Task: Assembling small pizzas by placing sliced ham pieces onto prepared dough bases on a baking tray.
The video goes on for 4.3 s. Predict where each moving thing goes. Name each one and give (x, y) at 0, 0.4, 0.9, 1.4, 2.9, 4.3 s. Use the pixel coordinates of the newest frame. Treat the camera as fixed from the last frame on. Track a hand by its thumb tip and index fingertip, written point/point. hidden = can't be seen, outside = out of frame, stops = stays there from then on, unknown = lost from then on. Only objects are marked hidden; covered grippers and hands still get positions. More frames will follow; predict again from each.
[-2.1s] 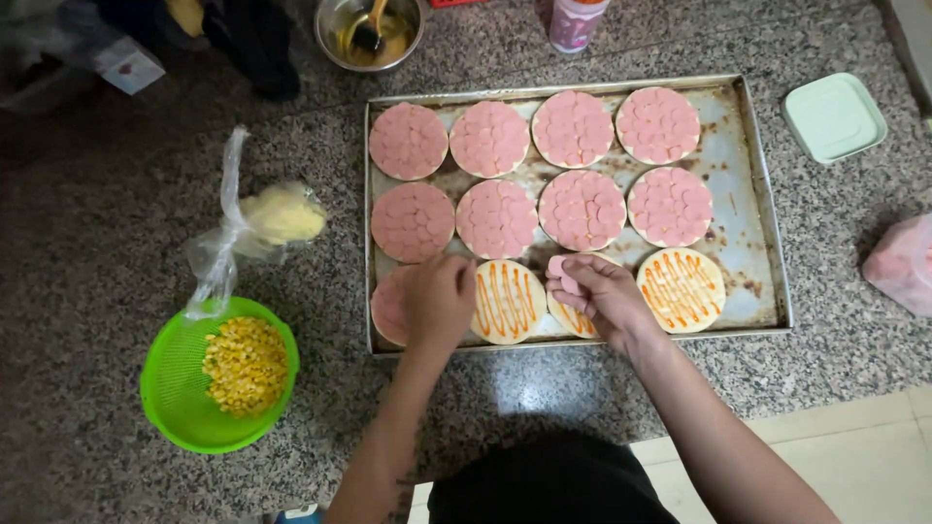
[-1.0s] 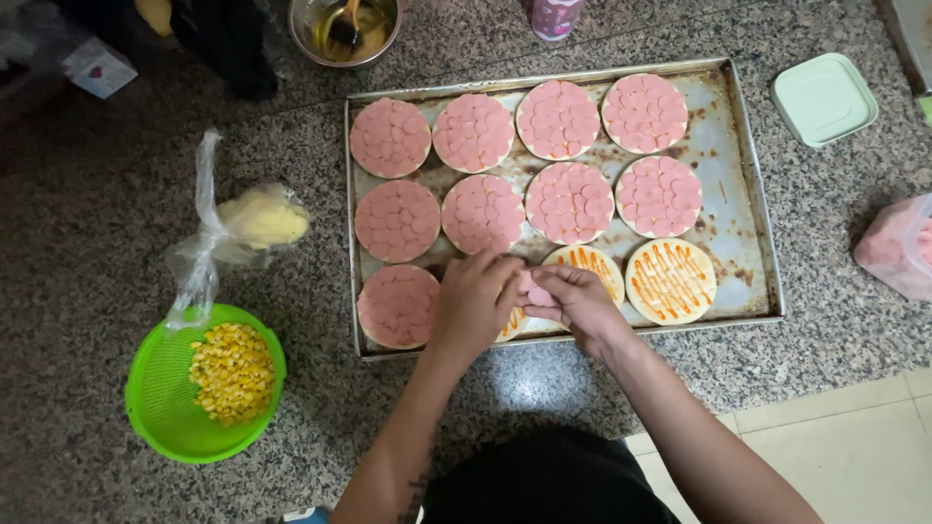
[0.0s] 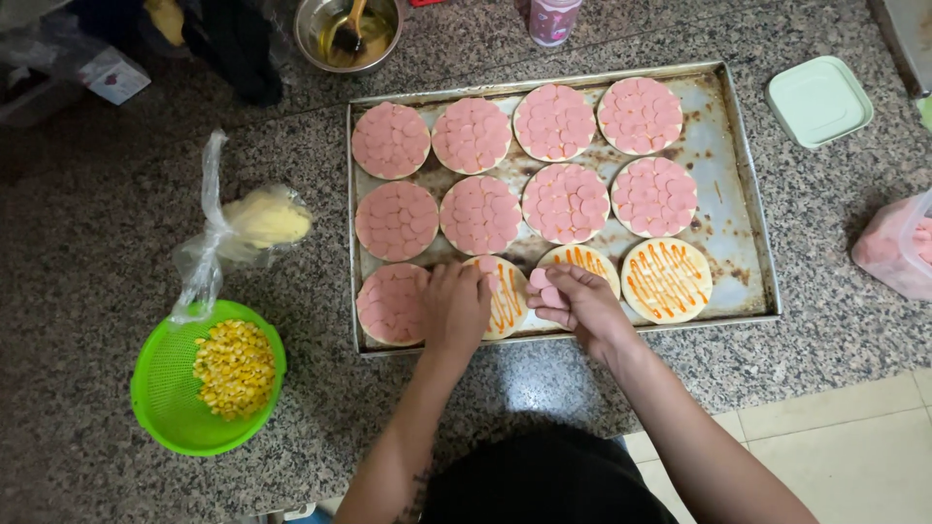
handful of ham slices: (546, 287) (544, 289) (524, 299) (543, 296) (536, 297) (539, 304)
left hand: (488, 279)/(477, 285) (487, 279)/(473, 282) (506, 289)/(493, 289) (487, 290)/(480, 293) (467, 290)/(461, 310) (536, 310)/(527, 292)
right hand: (552, 270)/(545, 274) (549, 271)/(541, 274) (528, 288)/(516, 283) (545, 278)/(531, 280) (536, 287)/(536, 283) (553, 269)/(529, 287)

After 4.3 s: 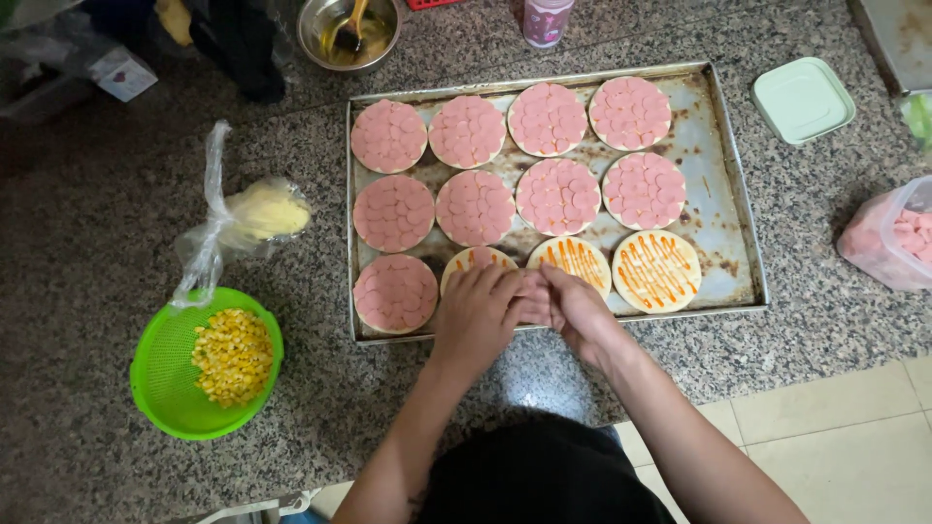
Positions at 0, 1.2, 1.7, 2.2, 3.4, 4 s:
handful of ham slices: (533, 297) (532, 297) (534, 296) (525, 285) (526, 296) (514, 292)
left hand: (529, 300)/(520, 283) (522, 296)/(524, 281) (526, 289)/(521, 290) (503, 284)/(494, 286) (485, 309)/(471, 326) (504, 286)/(500, 275)
right hand: (546, 262)/(523, 280) (536, 261)/(519, 285) (533, 267)/(517, 276) (534, 266)/(514, 266) (531, 280)/(521, 284) (518, 273)/(506, 278)

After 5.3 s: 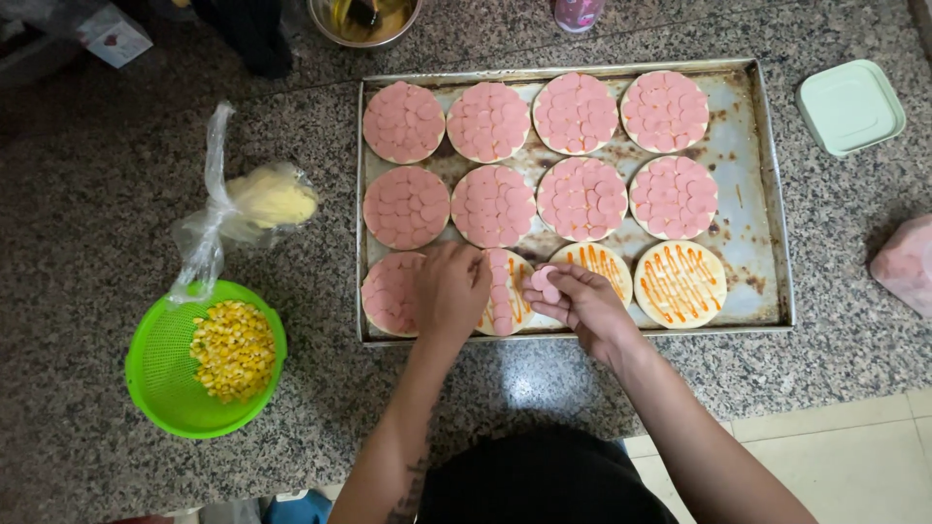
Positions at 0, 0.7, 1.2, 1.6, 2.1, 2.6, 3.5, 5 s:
handful of ham slices: (545, 284) (544, 285) (529, 286) (529, 284) (532, 286) (532, 293) (519, 288) (496, 304)
left hand: (487, 261)/(480, 267) (476, 262)/(464, 271) (519, 289)/(514, 279) (482, 281)/(474, 282) (467, 273)/(458, 280) (464, 274)/(451, 283) (463, 285)/(458, 293) (485, 298)/(480, 304)
right hand: (552, 274)/(540, 267) (551, 273)/(540, 268) (534, 273)/(522, 266) (533, 270)/(525, 273) (535, 272)/(527, 275) (534, 277)/(524, 281) (522, 298)/(509, 280) (500, 305)/(490, 299)

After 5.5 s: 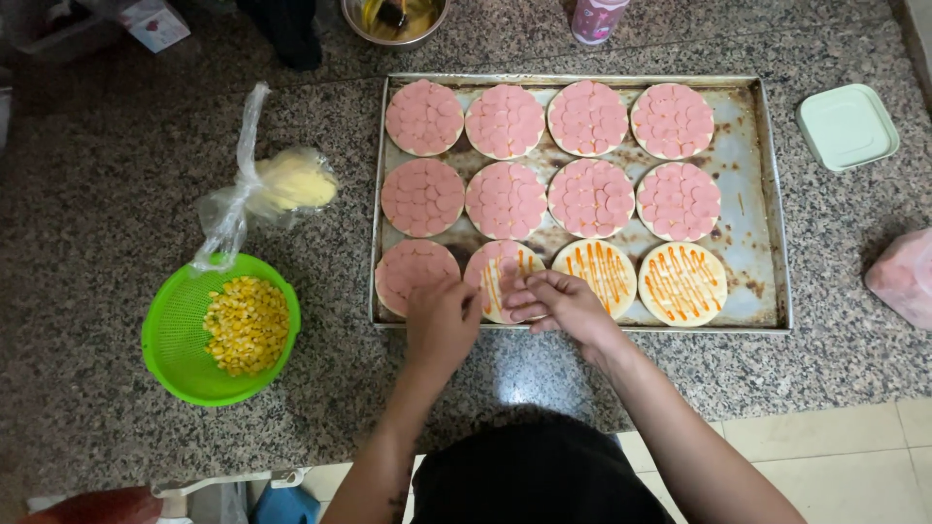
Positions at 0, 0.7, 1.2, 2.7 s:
left hand: (482, 297)/(472, 306) (468, 277)/(458, 304) (611, 277)/(606, 267) (805, 277)/(789, 264)
right hand: (533, 282)/(519, 286) (551, 274)/(536, 280) (833, 301)/(815, 289) outside

